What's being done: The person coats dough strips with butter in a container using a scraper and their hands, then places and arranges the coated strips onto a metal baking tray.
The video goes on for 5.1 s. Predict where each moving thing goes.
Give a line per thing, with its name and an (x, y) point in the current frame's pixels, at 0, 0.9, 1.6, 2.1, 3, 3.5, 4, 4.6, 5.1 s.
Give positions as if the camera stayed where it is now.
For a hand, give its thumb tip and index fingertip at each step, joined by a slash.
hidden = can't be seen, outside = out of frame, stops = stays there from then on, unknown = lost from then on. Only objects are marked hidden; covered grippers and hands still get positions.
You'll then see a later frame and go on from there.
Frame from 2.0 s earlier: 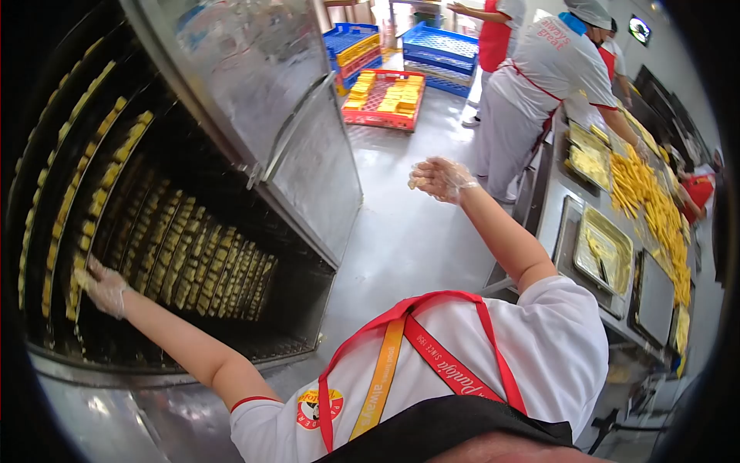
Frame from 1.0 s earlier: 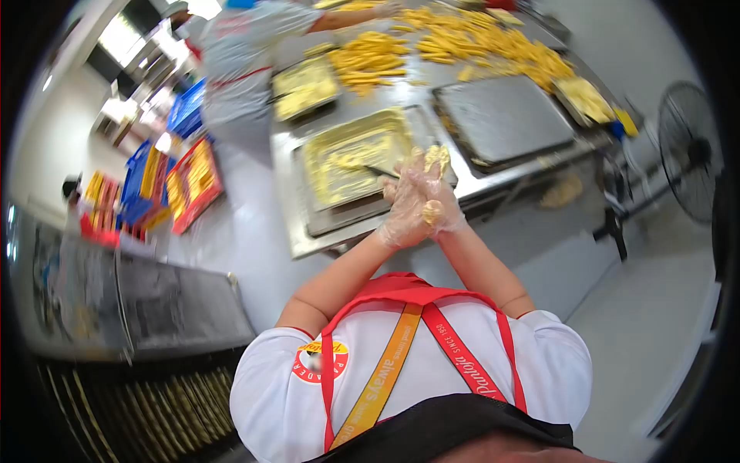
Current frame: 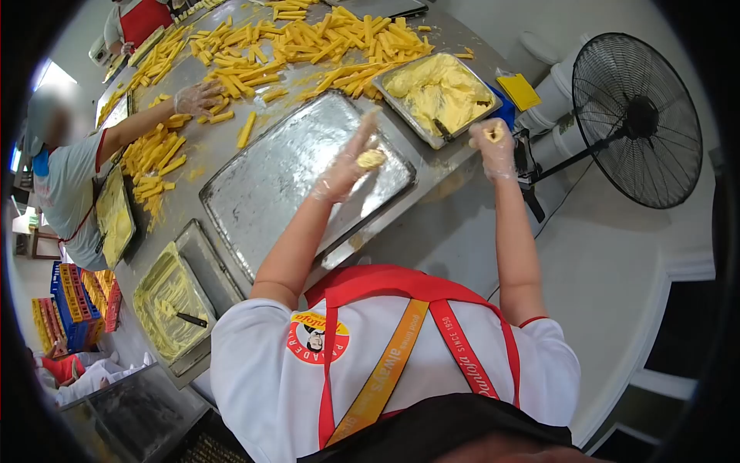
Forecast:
black-handled scraper: (441, 126) (441, 126) (441, 126) (430, 89) (437, 87) (432, 67) (435, 64) (433, 72) (443, 77)
yellow dough strip: hidden hidden (374, 69) (368, 73) (416, 71) (421, 87) (423, 87) (418, 93) (216, 204)
left hand: (386, 159)/(374, 119) (389, 114)/(368, 107) (374, 90)/(360, 81) (360, 86)/(354, 80) (407, 83)/(401, 80) (414, 102)/(405, 92) (417, 101)/(405, 83) (417, 100)/(406, 96) (225, 221)/(220, 222)
right hand: (475, 123)/(480, 127) (415, 25)/(414, 36) (433, 80)/(422, 71) (432, 91)/(429, 83) (441, 86)/(439, 83) (436, 70)/(436, 64) (434, 68)/(435, 63) (431, 75)/(433, 71) (437, 79)/(437, 72)

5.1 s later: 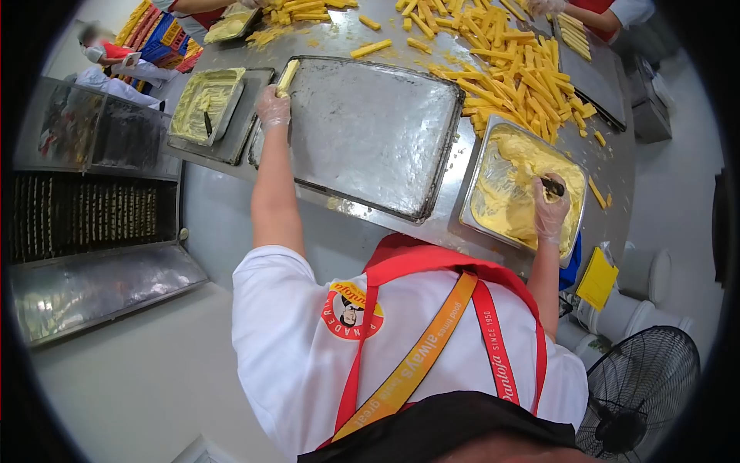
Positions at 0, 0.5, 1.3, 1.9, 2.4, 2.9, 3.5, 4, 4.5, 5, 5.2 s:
black-handled scraper: (548, 185) (553, 173) (549, 191) (572, 176) (569, 188) (564, 195) (524, 194) (553, 172) (561, 175) (549, 190) (561, 181)
yellow dough strip: hidden hidden (524, 142) (513, 165) (507, 166) (322, 72) (296, 80) stops
left hand: (279, 93)/(277, 90) (424, 75)/(427, 62) (514, 136)/(522, 125) (504, 169)/(510, 150) (496, 176)/(496, 158) (315, 90)/(310, 85) (344, 91)/(334, 73) (473, 101)/(473, 98) (476, 85)/(480, 74) (474, 81)/(476, 69) (481, 82)/(480, 70)
right hand: (538, 180)/(547, 175) (544, 167)/(551, 165) (541, 192)/(546, 184) (559, 174)/(563, 173) (556, 181)/(559, 177) (549, 186)/(555, 186) (513, 195)/(519, 190) (538, 174)/(541, 170) (550, 175)/(557, 171) (540, 198)/(544, 193) (551, 184)/(556, 178)

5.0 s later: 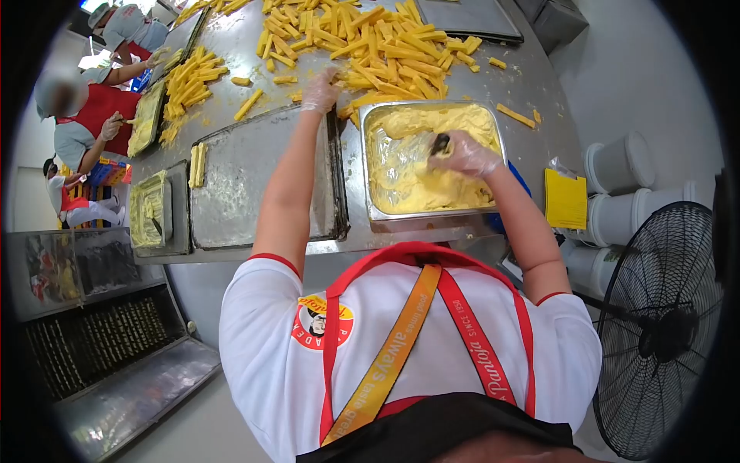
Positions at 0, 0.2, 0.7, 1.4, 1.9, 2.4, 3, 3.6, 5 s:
black-handled scraper: (438, 146) (449, 130) (452, 121) (455, 125) (463, 138) (423, 156) (444, 126) (445, 150) (455, 130)
yellow dough strip: (347, 80) (339, 82) (394, 142) (397, 145) (219, 150) (207, 161) stops
yellow dough strip: hidden hidden hidden hidden hidden hidden (331, 81) (336, 75) (394, 143)
left hand: (340, 84)/(337, 72) (325, 88)/(321, 78) (379, 151)/(380, 132) (383, 156)/(380, 142) (219, 165)/(211, 161) (210, 179)/(200, 182) (325, 80)/(326, 70) (319, 80)/(320, 72) (383, 158)/(378, 146)
right hand: (433, 159)/(437, 151) (442, 139)/(445, 130) (435, 124)/(439, 118) (440, 127)/(442, 127) (444, 140)/(448, 136) (407, 158)/(414, 149) (428, 132)/(433, 126) (440, 154)/(440, 145) (438, 129)/(441, 127)

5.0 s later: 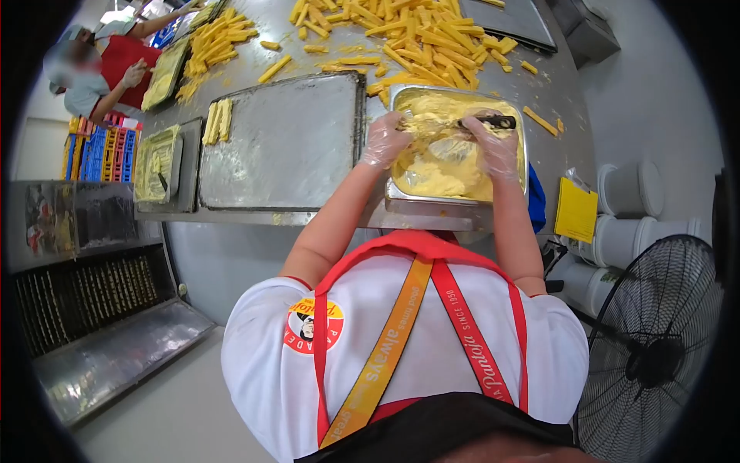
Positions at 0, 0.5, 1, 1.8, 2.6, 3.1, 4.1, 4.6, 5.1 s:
black-handled scraper: (488, 122) (493, 132) (457, 145) (470, 140) (491, 110) (480, 112) (448, 138) (477, 116) (475, 120)
yellow dough strip: (423, 125) (236, 116) stops
yellow dough strip: hidden hidden hidden (422, 74) (429, 114) (414, 124) (243, 113) stops
left hand: (410, 138)/(406, 126) (240, 127)/(233, 127) (239, 133)/(225, 130) (412, 71)/(420, 69) (415, 121)/(413, 107) (399, 126)/(399, 115) (250, 128)/(238, 122) (372, 85)/(372, 82) (362, 70)/(359, 62)
right hand: (472, 117)/(474, 116) (475, 130)/(484, 127) (439, 149)/(446, 142) (464, 140)/(467, 132) (473, 107)/(475, 106) (466, 117)/(473, 113) (433, 143)/(440, 137) (461, 122)/(467, 119) (466, 122)/(474, 115)

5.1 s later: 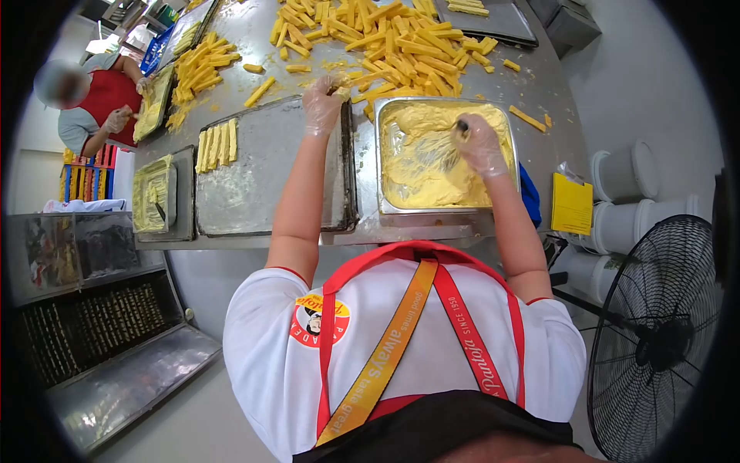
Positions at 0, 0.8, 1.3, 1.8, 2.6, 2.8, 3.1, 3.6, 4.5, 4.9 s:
black-handled scraper: (460, 127) (466, 124) (469, 124) (471, 136) (436, 148) (479, 117) (469, 129) (488, 110) (466, 122) (468, 126)
yellow dough strip: (345, 80) (408, 135) (405, 142) (241, 137) stops
yellow dough strip: hidden hidden hidden hidden hidden hidden (388, 44) (421, 117) (413, 138) (410, 143)
left hand: (344, 88)/(340, 81) (392, 143)/(389, 119) (391, 148)/(388, 136) (240, 156)/(235, 158) (364, 74)/(362, 60) (387, 67)/(389, 56) (401, 49)/(394, 36) (407, 125)/(408, 110) (399, 152)/(395, 145) (398, 154)/(394, 146)
right hand: (451, 130)/(458, 122) (451, 126)/(453, 126) (456, 125)/(463, 121) (454, 137)/(462, 132) (429, 155)/(431, 145) (466, 122)/(473, 116) (459, 135)/(462, 130) (471, 120)/(478, 113) (449, 128)/(453, 125) (449, 129)/(452, 128)

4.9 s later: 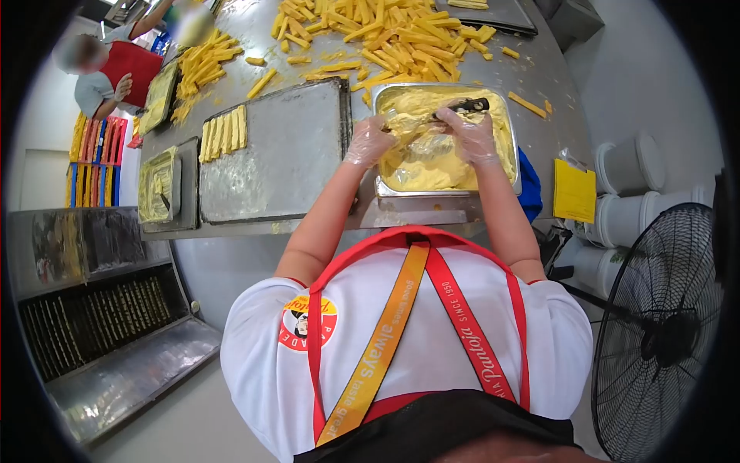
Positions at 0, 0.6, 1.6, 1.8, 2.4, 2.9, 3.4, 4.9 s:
black-handled scraper: (462, 108) (459, 110) (468, 94) (437, 127) (471, 98) (445, 116) (432, 132) (455, 104)
yellow dough strip: (407, 127) (249, 121) stops
yellow dough strip: hidden hidden hidden hidden hidden (350, 26) (352, 31) (403, 121)
left hand: (395, 138)/(391, 130) (246, 141)/(245, 143) (350, 72)/(328, 51) (365, 67)/(349, 48) (375, 28)/(381, 17) (353, 34)/(356, 18) (356, 41)/(356, 33) (392, 132)/(386, 119)
right hand: (443, 111)/(446, 110) (444, 115)/(456, 115) (462, 95)/(467, 90) (428, 139)/(430, 132) (463, 102)/(468, 96) (443, 116)/(443, 111) (423, 138)/(424, 128) (439, 114)/(446, 108)

